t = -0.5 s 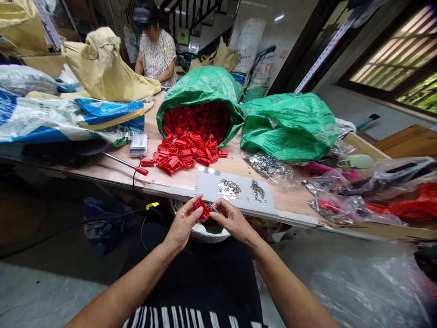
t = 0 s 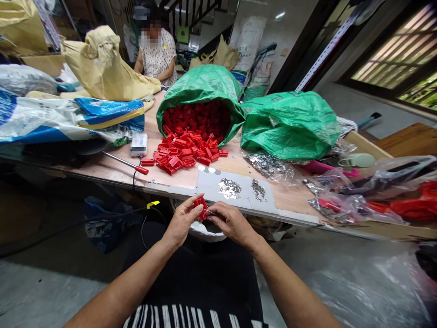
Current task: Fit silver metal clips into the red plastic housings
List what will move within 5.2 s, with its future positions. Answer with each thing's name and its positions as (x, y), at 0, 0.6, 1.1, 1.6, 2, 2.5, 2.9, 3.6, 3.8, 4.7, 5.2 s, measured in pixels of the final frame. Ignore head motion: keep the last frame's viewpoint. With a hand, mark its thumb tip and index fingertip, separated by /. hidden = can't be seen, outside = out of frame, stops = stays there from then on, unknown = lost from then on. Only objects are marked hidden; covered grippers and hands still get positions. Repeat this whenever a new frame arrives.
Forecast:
red plastic housing: (201, 209) (202, 209) (203, 209) (204, 210) (205, 211) (202, 192) (204, 192) (205, 192) (205, 192) (200, 195) (205, 205)
dark-handled small screwdriver: (212, 213) (213, 214) (214, 216) (215, 217) (221, 210) (217, 199) (215, 199) (214, 199) (213, 199) (214, 202) (217, 208)
left hand: (203, 205)/(204, 194) (203, 206)/(204, 194) (207, 210)/(208, 197) (206, 210)/(207, 196) (207, 212)/(207, 198) (206, 199)/(206, 189) (208, 199)/(210, 190) (208, 198)/(210, 188) (208, 197)/(211, 188) (207, 200)/(205, 191) (200, 197)/(206, 198)
right hand: (209, 217)/(205, 216) (209, 218)/(206, 215) (210, 219)/(206, 217) (211, 219)/(208, 217) (214, 215)/(213, 210) (216, 201)/(212, 194) (215, 201)/(211, 198) (215, 201)/(210, 198) (215, 200)/(210, 198) (219, 205)/(215, 201) (216, 212)/(208, 196)

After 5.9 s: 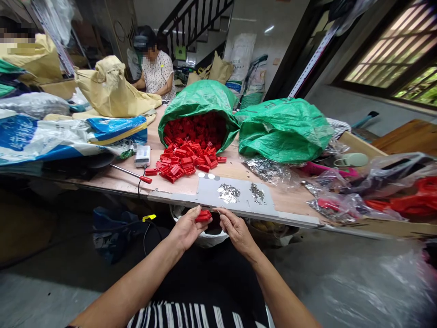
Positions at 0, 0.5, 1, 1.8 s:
dark-handled small screwdriver: (215, 211) (225, 229) (219, 250) hidden
left hand: (200, 207)/(203, 207) (195, 222)/(192, 217) (192, 244)/(189, 237) outside/(297, 286)
right hand: (221, 215)/(213, 210) (229, 230)/(223, 226) (222, 253)/(217, 249) unknown

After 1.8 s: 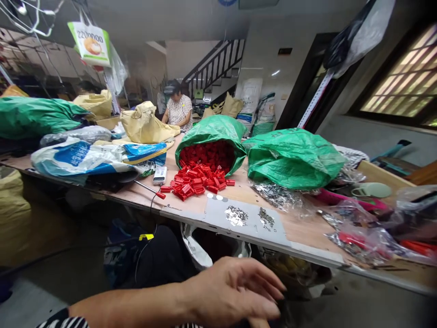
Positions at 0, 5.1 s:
left hand: (282, 319)/(284, 294) (199, 192)/(201, 191)

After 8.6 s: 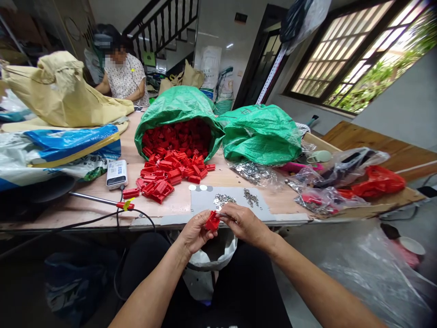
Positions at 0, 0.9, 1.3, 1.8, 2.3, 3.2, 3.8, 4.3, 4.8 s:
red plastic housing: (212, 221) (223, 238) (225, 234) (217, 225) (221, 230) (234, 243) (229, 254) (227, 253) (224, 246)
dark-handled small screwdriver: (223, 216) (230, 250) (236, 250) (318, 204) hidden hidden hidden hidden hidden
yellow-handled small screwdriver: hidden hidden hidden hidden hidden (251, 227) (242, 233) stops
left hand: (212, 212)/(215, 217) (229, 227)/(227, 227) (234, 228)/(230, 224) (223, 223)/(216, 210) (228, 232)/(217, 216) (233, 238)/(228, 228) (234, 251)/(228, 241) (228, 248)/(225, 238) (227, 242)/(221, 227)
right hand: (222, 217)/(218, 220) (219, 226)/(213, 228) (226, 227)/(217, 228) (319, 198)/(310, 194) (360, 194)/(352, 192) (240, 229)/(236, 233) (230, 244)/(235, 245) (232, 243)/(233, 241) (230, 236)/(232, 236)

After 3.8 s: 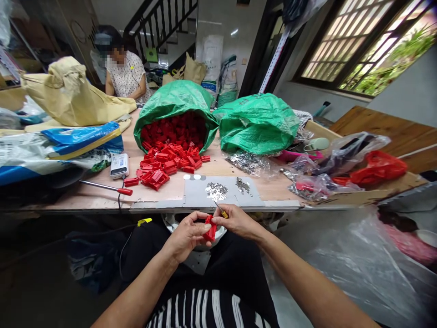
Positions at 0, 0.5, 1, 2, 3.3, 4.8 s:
red plastic housing: (210, 229) (208, 227) (206, 222) (207, 221) (194, 210) (199, 210)
yellow-handled small screwdriver: (223, 212) (222, 212) (222, 211) (225, 221) (223, 196) (217, 210)
silver metal clip: hidden hidden hidden hidden (216, 194) (206, 210)
left hand: (212, 225)/(210, 218) (207, 223)/(208, 217) (207, 218)/(206, 207) (202, 221)/(204, 213) (198, 212)/(193, 200) (204, 212)/(199, 201)
right hand: (211, 220)/(217, 222) (211, 219)/(214, 219) (210, 213)/(215, 215) (215, 220)/(213, 217) (217, 197)/(216, 198) (205, 208)/(213, 212)

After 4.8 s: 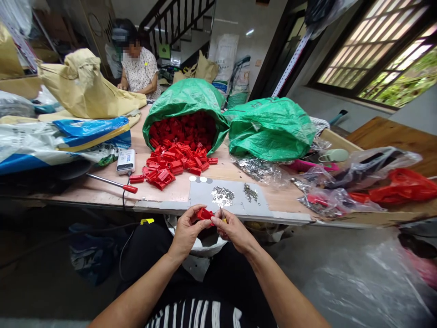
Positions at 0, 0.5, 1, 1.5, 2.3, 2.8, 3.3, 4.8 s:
red plastic housing: (205, 216) (196, 202) (198, 203) (198, 203) (199, 203) (199, 204) (199, 204) (199, 233)
yellow-handled small screwdriver: (224, 219) (215, 208) (212, 211) (212, 210) (209, 209) (210, 209) (209, 210) (211, 222)
left hand: (210, 219)/(205, 207) (202, 207)/(201, 198) (203, 210)/(204, 198) (203, 209)/(205, 198) (204, 209)/(203, 200) (203, 211)/(203, 200) (203, 209)/(203, 199) (200, 224)/(199, 228)
right hand: (212, 216)/(219, 220) (214, 210)/(210, 205) (212, 212)/(208, 210) (212, 211)/(208, 210) (208, 209)/(205, 210) (210, 210)/(207, 211) (209, 211)/(207, 212) (212, 221)/(205, 219)

